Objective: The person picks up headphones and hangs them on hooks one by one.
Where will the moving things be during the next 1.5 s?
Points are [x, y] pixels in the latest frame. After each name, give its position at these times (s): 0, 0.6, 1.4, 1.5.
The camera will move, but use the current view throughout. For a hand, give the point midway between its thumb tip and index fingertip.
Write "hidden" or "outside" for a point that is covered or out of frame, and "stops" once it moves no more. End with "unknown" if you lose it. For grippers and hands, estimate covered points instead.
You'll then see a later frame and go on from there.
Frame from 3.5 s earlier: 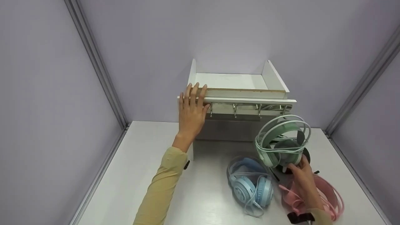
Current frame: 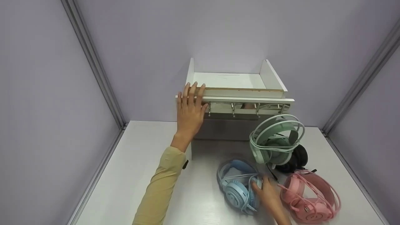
right hand: [256, 178] [256, 178] [251, 187] [250, 187]

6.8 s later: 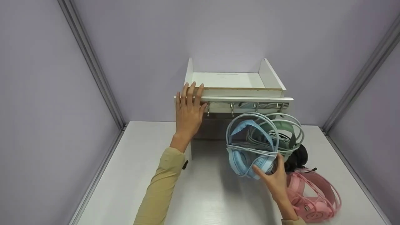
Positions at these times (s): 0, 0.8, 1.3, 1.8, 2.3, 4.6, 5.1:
right hand: [264, 157] [265, 156] [281, 155] [301, 160] [327, 171] unknown

